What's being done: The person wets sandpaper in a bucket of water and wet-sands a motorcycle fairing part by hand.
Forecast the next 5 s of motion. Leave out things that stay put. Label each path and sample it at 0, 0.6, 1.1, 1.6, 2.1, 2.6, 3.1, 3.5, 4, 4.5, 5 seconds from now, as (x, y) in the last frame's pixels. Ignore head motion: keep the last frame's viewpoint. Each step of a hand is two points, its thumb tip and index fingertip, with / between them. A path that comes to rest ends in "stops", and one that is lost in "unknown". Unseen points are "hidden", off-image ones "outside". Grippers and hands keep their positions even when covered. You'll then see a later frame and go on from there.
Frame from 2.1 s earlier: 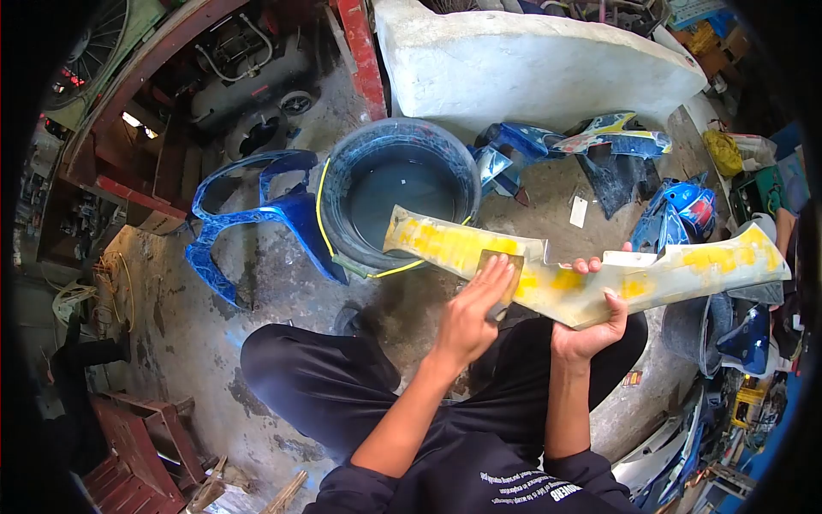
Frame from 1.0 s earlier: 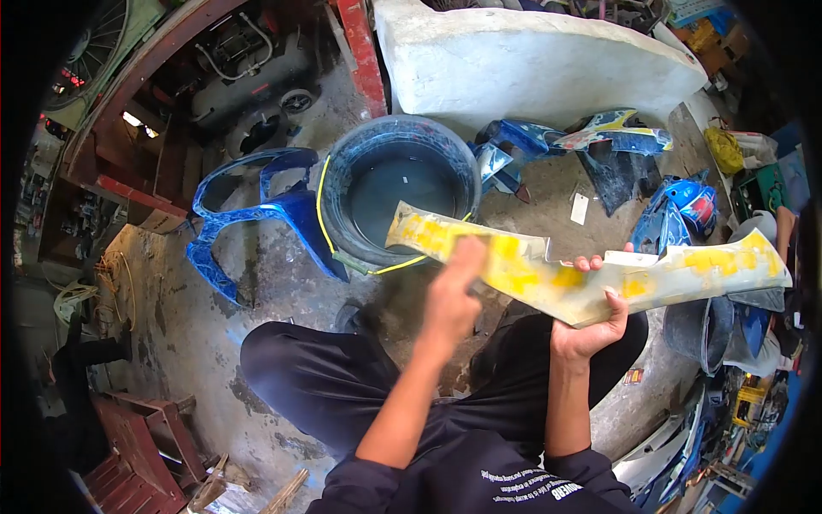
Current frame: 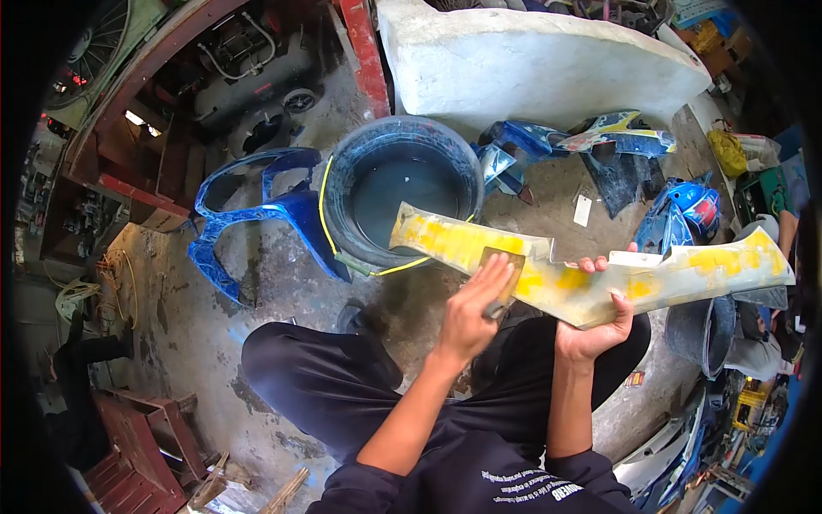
yellow and grey fairing panel: (593, 288) (595, 289) (592, 292) (597, 291) (593, 292) (589, 287) (589, 274) (590, 274) (580, 270) (568, 265) (562, 269)
piece of sandpaper: (501, 271) (485, 264) (453, 246) (509, 263) (488, 255) (383, 246) (373, 251) (391, 259) (406, 283) (410, 313) (383, 286)
dark bucket with yellow handle: (403, 190) (403, 190) (403, 190) (403, 190) (403, 190) (403, 190) (403, 190) (398, 202) (402, 223) (405, 245) (405, 249)
left hand: (475, 303)/(508, 262) (469, 299)/(497, 256) (447, 267)/(461, 225) (483, 295)/(516, 253) (475, 285)/(499, 241) (378, 257)/(384, 248) (371, 260)/(377, 252) (386, 264)/(390, 260) (403, 289)/(409, 286) (408, 319)/(412, 315) (384, 295)/(376, 301)
right hand: (616, 298)/(627, 244) (619, 300)/(629, 246) (618, 305)/(626, 247) (622, 303)/(631, 243) (616, 302)/(627, 242) (610, 299)/(623, 244) (603, 287)/(628, 234) (604, 286)/(628, 236) (594, 281)/(615, 230) (581, 271)/(602, 221) (574, 274)/(596, 221)

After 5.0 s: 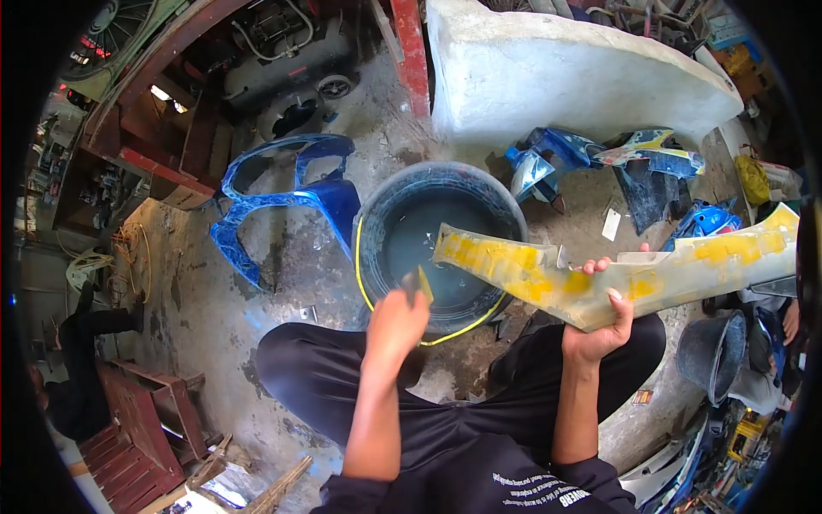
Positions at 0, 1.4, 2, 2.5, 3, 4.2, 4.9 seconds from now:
yellow and grey fairing panel: (601, 289) (625, 316) (635, 322) (640, 325) (635, 326) (624, 327) (625, 332)
piece of sandpaper: (417, 287) (522, 293) (493, 289) (516, 294) (521, 293) (558, 315) (571, 313)
left hand: (418, 296)/(408, 301) (507, 328)/(531, 286) (489, 318)/(501, 282) (501, 318)/(523, 285) (510, 321)/(530, 283) (540, 351)/(568, 310) (554, 343)/(573, 298)
right hand: (614, 296)/(636, 245) (641, 326)/(654, 275) (656, 337)/(668, 284) (662, 337)/(671, 285) (656, 337)/(665, 280) (643, 340)/(654, 279) (644, 347)/(655, 282)

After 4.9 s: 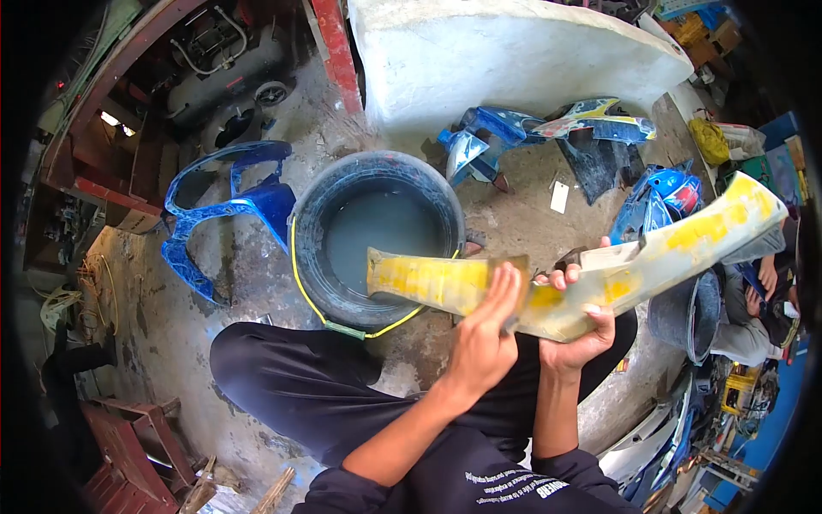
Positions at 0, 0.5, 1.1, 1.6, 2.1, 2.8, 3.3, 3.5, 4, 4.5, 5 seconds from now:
piece of sandpaper: (509, 284) (505, 283) (495, 291) (488, 292) (480, 285) (495, 307) (440, 289) (465, 291) (412, 273) (464, 296) (439, 291)
left hand: (495, 318)/(508, 268) (490, 317)/(503, 263) (478, 324)/(493, 273) (470, 328)/(488, 278) (471, 324)/(488, 274) (470, 339)/(492, 293) (446, 324)/(456, 276) (453, 330)/(470, 282) (419, 306)/(429, 264) (445, 329)/(463, 281) (448, 327)/(462, 282)

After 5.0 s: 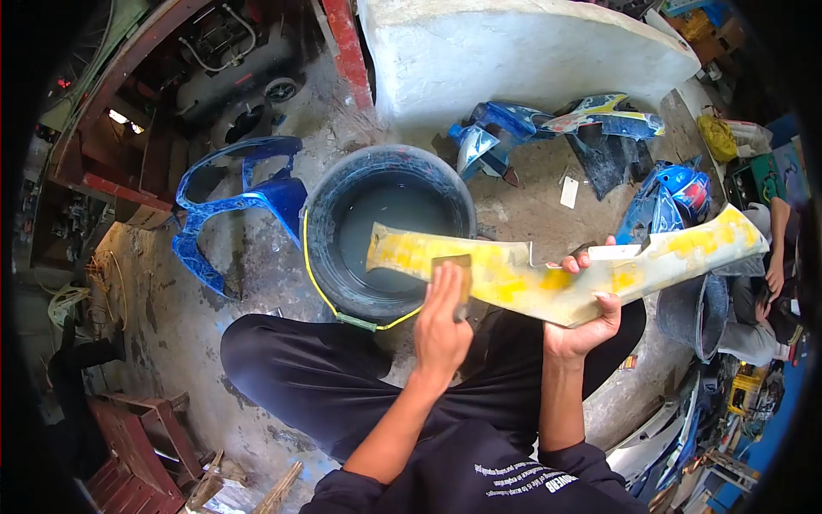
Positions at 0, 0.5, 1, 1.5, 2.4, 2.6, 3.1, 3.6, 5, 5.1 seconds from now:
piece of sandpaper: (451, 281) (506, 307) (468, 287) (500, 300) (475, 284) (512, 303) (514, 305) (502, 297) (503, 299) (510, 302)
left hand: (459, 318)/(473, 272) (488, 343)/(509, 290) (474, 325)/(485, 275) (488, 339)/(504, 286) (474, 327)/(493, 281) (482, 336)/(511, 294) (485, 338)/(513, 294) (483, 332)/(509, 287) stops

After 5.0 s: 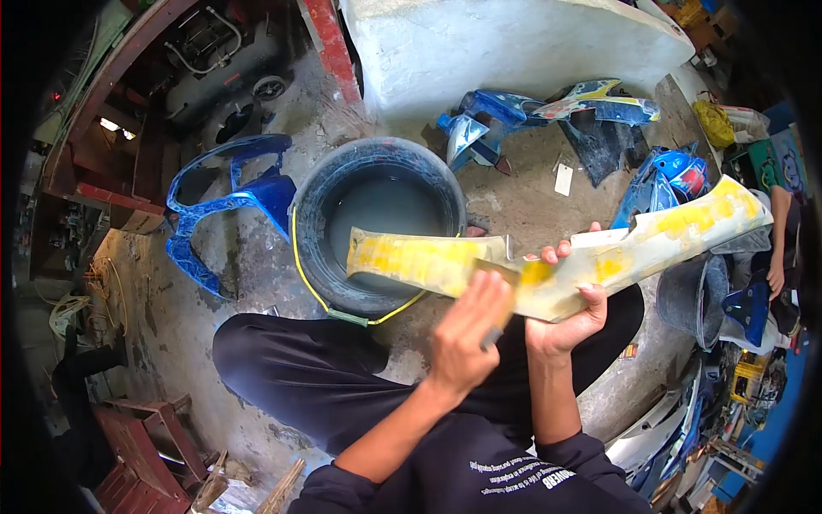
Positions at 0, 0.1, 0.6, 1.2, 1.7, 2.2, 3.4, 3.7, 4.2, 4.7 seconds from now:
piece of sandpaper: (493, 290) (500, 293) (507, 298) (502, 297) (506, 299) (494, 292) (489, 298) (484, 298) (476, 291) (448, 283)
left hand: (472, 326)/(498, 279) (472, 328)/(498, 280) (483, 334)/(509, 286) (475, 333)/(502, 287) (478, 333)/(505, 287) (479, 332)/(502, 282) (471, 335)/(493, 285) (467, 331)/(489, 282) (464, 330)/(482, 277) (455, 323)/(468, 272)

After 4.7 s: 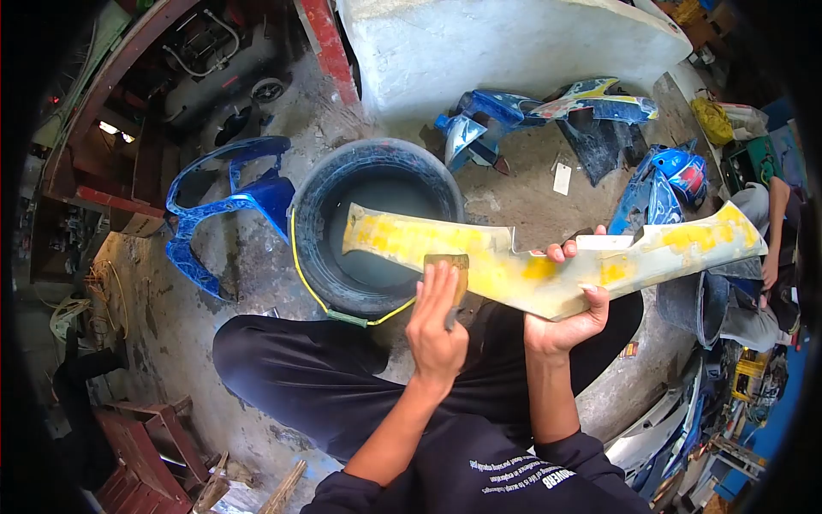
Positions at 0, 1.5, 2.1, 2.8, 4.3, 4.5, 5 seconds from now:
piece of sandpaper: (446, 283) (448, 282) (477, 291) (498, 296) (429, 248) (456, 258) (446, 244)
left hand: (453, 323)/(465, 272) (449, 324)/(464, 275) (457, 330)/(476, 281) (477, 335)/(501, 282) (430, 288)/(449, 237) (441, 302)/(466, 253) (444, 284)/(460, 234)

